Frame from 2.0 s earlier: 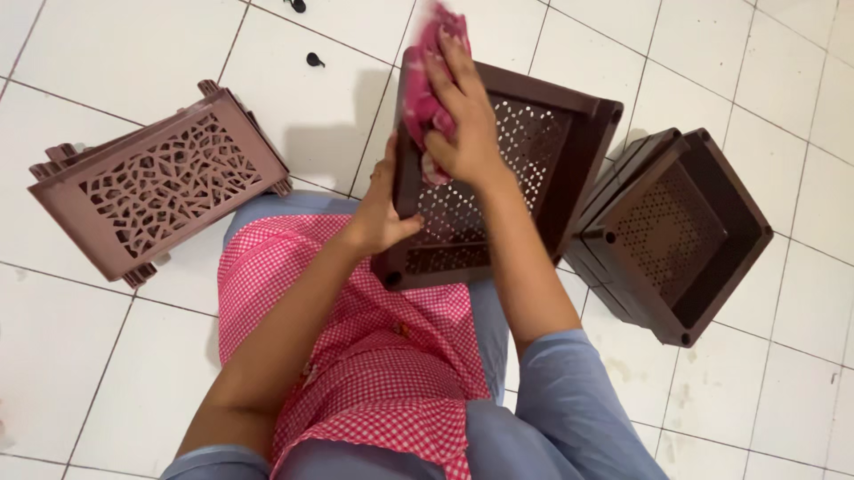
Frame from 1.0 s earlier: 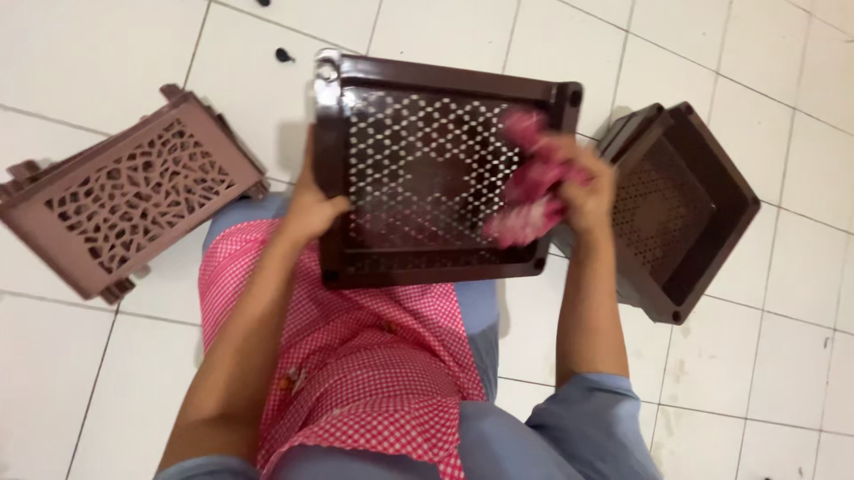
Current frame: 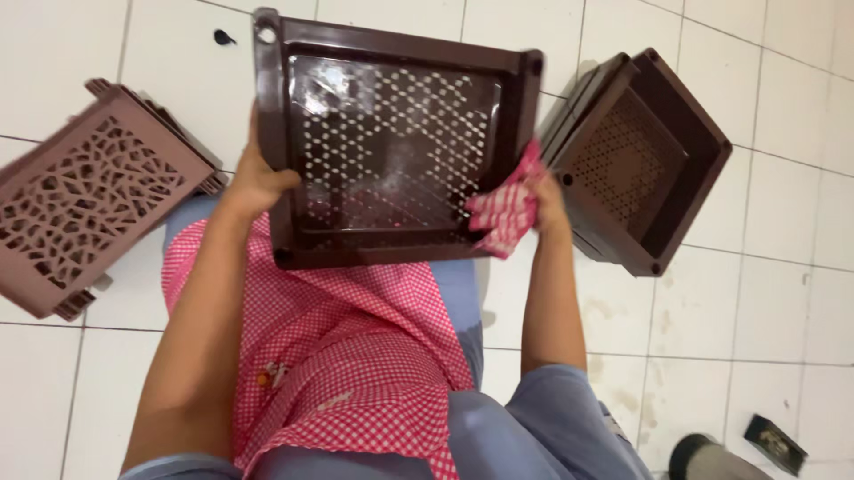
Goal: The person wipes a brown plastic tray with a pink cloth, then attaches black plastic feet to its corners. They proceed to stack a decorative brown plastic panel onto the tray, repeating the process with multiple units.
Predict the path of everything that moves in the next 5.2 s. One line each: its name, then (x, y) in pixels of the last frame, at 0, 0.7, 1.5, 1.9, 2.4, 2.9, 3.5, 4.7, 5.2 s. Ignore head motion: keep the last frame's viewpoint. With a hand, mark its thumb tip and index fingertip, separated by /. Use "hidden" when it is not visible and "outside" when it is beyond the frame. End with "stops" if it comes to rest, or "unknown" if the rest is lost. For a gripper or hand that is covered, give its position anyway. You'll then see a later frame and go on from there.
pink checked cloth: (507, 207) (472, 202) (337, 240) (399, 242) (413, 63) (477, 144) (518, 101) (470, 136) (387, 168)
deep brown perforated tray: (394, 144) (364, 151) (411, 139) (403, 141) (456, 190) (424, 180) (442, 190) (461, 225) (467, 183)
left hand: (296, 180)/(259, 92) (280, 184)/(231, 104) (338, 146)/(293, 71) (316, 180)/(268, 97) (343, 221)/(307, 125) (334, 225)/(293, 132) (360, 230)/(311, 135) (437, 219)/(355, 125) (400, 193)/(299, 138)
right hand: (531, 175)/(528, 151) (493, 191)/(496, 182) (341, 246)/(347, 217) (421, 221)/(427, 201) (388, 100)/(367, 13) (490, 101)/(495, 83) (527, 80)/(558, 53) (513, 61)/(476, 18) (421, 176)/(404, 167)

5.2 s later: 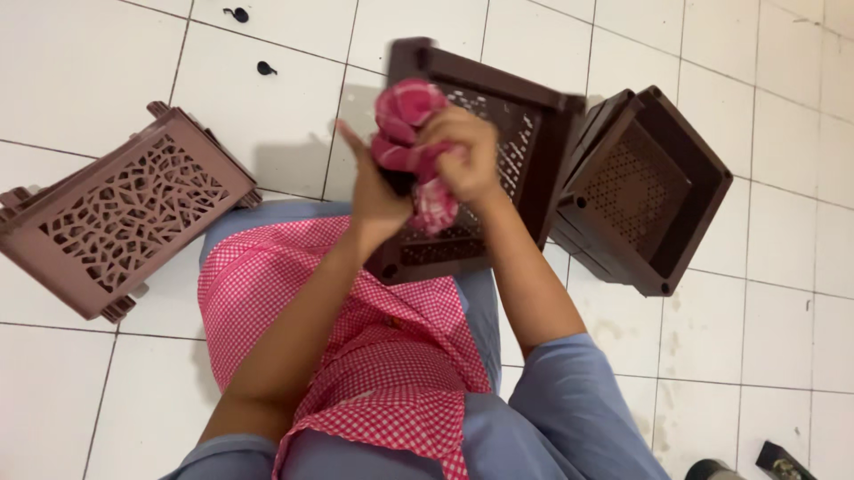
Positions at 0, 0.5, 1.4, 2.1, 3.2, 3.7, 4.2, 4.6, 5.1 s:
pink checked cloth: (414, 144) (503, 262) (637, 300) (599, 238) (380, 146) (380, 146) (380, 146) (362, 144) (483, 167)
deep brown perforated tray: (483, 160) (414, 87) (614, 156) (643, 147) stops
small black cap: (407, 77) (407, 77) (407, 77) (407, 77) (408, 85) (235, 70) (190, 35) stops
left hand: (420, 180)/(332, 128) (372, 152)/(303, 122) (540, 204)/(499, 173) (515, 228)/(515, 209) (328, 176)/(321, 163) (317, 167)/(270, 149) (324, 168)/(276, 146) (356, 164)/(331, 150) (425, 154)/(430, 154)
right hand: (441, 159)/(425, 151) (505, 206)/(497, 210) (647, 252)/(644, 254) (626, 213)/(628, 191) (412, 101)/(417, 82) (244, 98)/(243, 67) (238, 65)/(243, 49) (385, 158)/(388, 117) (501, 181)/(507, 156)

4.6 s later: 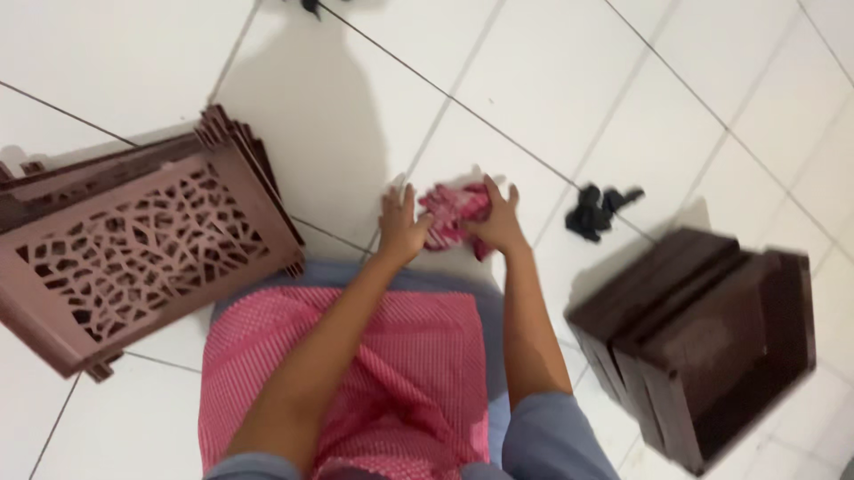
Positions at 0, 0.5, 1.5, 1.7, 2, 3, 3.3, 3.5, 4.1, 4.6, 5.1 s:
pink checked cloth: (454, 216) (567, 304) (583, 459) stops
deep brown perforated tray: (721, 357) (721, 357) (728, 355) (729, 356) (706, 357) (655, 328) (677, 309) (639, 242) (499, 147) (495, 140) (494, 131)
left hand: (429, 216)/(407, 185) (519, 266)/(515, 252) (544, 309)/(542, 293) (538, 319)/(536, 303) (553, 339)/(546, 323) (558, 326)/(543, 309) (553, 309)/(546, 276) (509, 265)/(506, 233) (392, 210)/(385, 188) (368, 184)/(374, 175) (406, 200)/(388, 191)
right hand: (463, 225)/(484, 184) (570, 305)/(586, 283) (627, 369)/(660, 361) (627, 380)/(657, 376) (612, 392)/(632, 389) (635, 419)/(628, 404) (653, 413)/(653, 386) (623, 350)/(632, 332) (531, 254)/(532, 226) (527, 244)/(530, 219) (473, 234)/(453, 227)

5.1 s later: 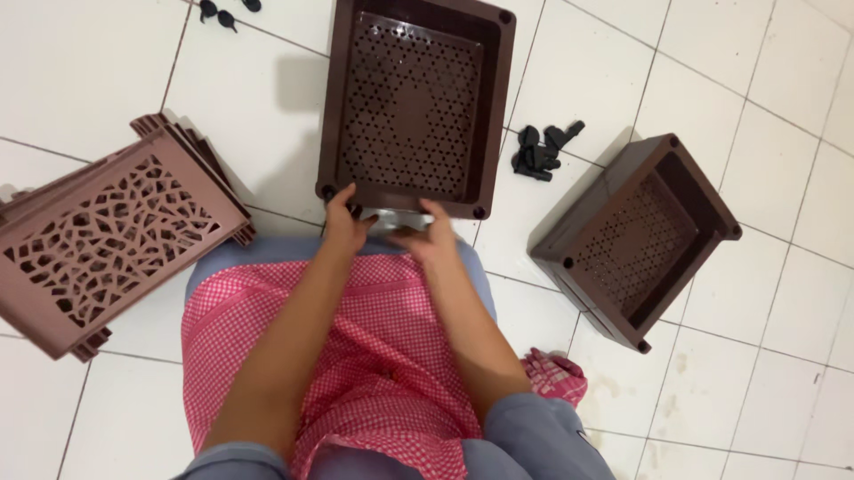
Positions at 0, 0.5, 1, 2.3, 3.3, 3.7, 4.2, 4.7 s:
deep brown perforated tray: (416, 107) (447, 54) outside (412, 11) stops
shallow brown perforated tray: (643, 240) (643, 240) (643, 240) (604, 244) (527, 153) (499, 43) outside outside
left hand: (354, 187)/(344, 188) (381, 171)/(358, 168) (373, 166)/(374, 162) (514, 278)/(485, 262) (454, 232)/(433, 213) (416, 139)/(381, 118) (401, 139)/(390, 130) (413, 161)/(409, 155)
right hand: (424, 203)/(411, 206) (438, 143)/(429, 144) (484, 49)/(462, 50) (516, 292)/(519, 283) (508, 244)/(515, 255) (498, 131)/(488, 144) (520, 9)/(509, 23) (506, 49)/(508, 62)

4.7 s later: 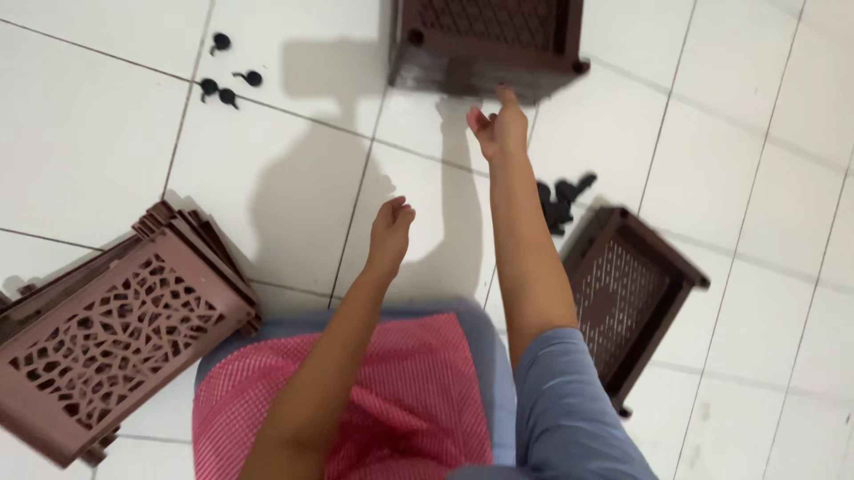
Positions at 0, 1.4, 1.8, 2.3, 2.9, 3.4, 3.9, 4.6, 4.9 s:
shallow brown base tray: (624, 307) (498, 258) (461, 327) (449, 335) (444, 319) (435, 300) (429, 252) (395, 215) (401, 225)
black caster wheel: (541, 226) (541, 226) (541, 226) (541, 226) (541, 226) (541, 226) (541, 226) (519, 186) (519, 203)
left hand: (411, 209)/(407, 200) (401, 309)/(385, 271) (387, 374)/(363, 352) (375, 341)/(351, 323) (363, 327)/(335, 309) (349, 318)/(308, 305) (437, 391)/(417, 304) (449, 356)/(465, 288) (455, 356)/(460, 278)
right hand: (504, 86)/(507, 95) (553, 342)/(554, 312) (559, 359)/(532, 311) (443, 332)/(465, 302) (445, 301)/(450, 285) (520, 263)/(525, 240) (504, 238)/(495, 201) (505, 195)/(526, 175) (516, 221)/(525, 206)

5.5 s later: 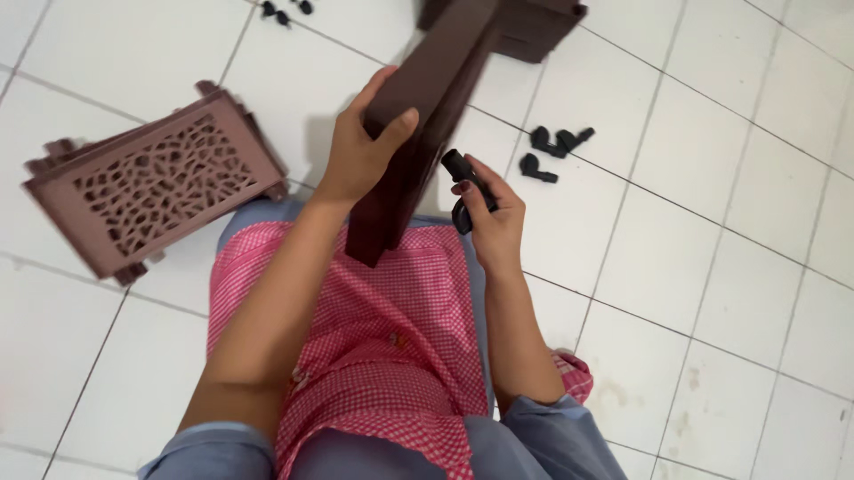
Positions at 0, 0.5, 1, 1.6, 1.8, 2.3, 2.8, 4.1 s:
shallow brown base tray: (420, 120) (417, 150) (442, 165) (456, 164) (452, 159) (438, 132) (442, 162) (443, 136)
black caster wheel: (466, 189) (418, 194) (434, 240) (432, 257) (426, 253) (417, 247) (340, 301) (379, 265)
left hand: (414, 115)/(399, 69) (376, 114)/(383, 93) (418, 138)/(435, 162) (426, 172)/(433, 173) (420, 173)/(426, 164) (394, 168)/(406, 147) (317, 234)/(356, 199) (416, 109)/(403, 109)
right hand: (464, 186)/(467, 164) (411, 191)/(420, 178) (421, 237)/(435, 224) (417, 238)/(425, 239) (413, 229)/(419, 229) (489, 183)/(483, 169) (589, 114)/(624, 95) (459, 120)/(486, 67)

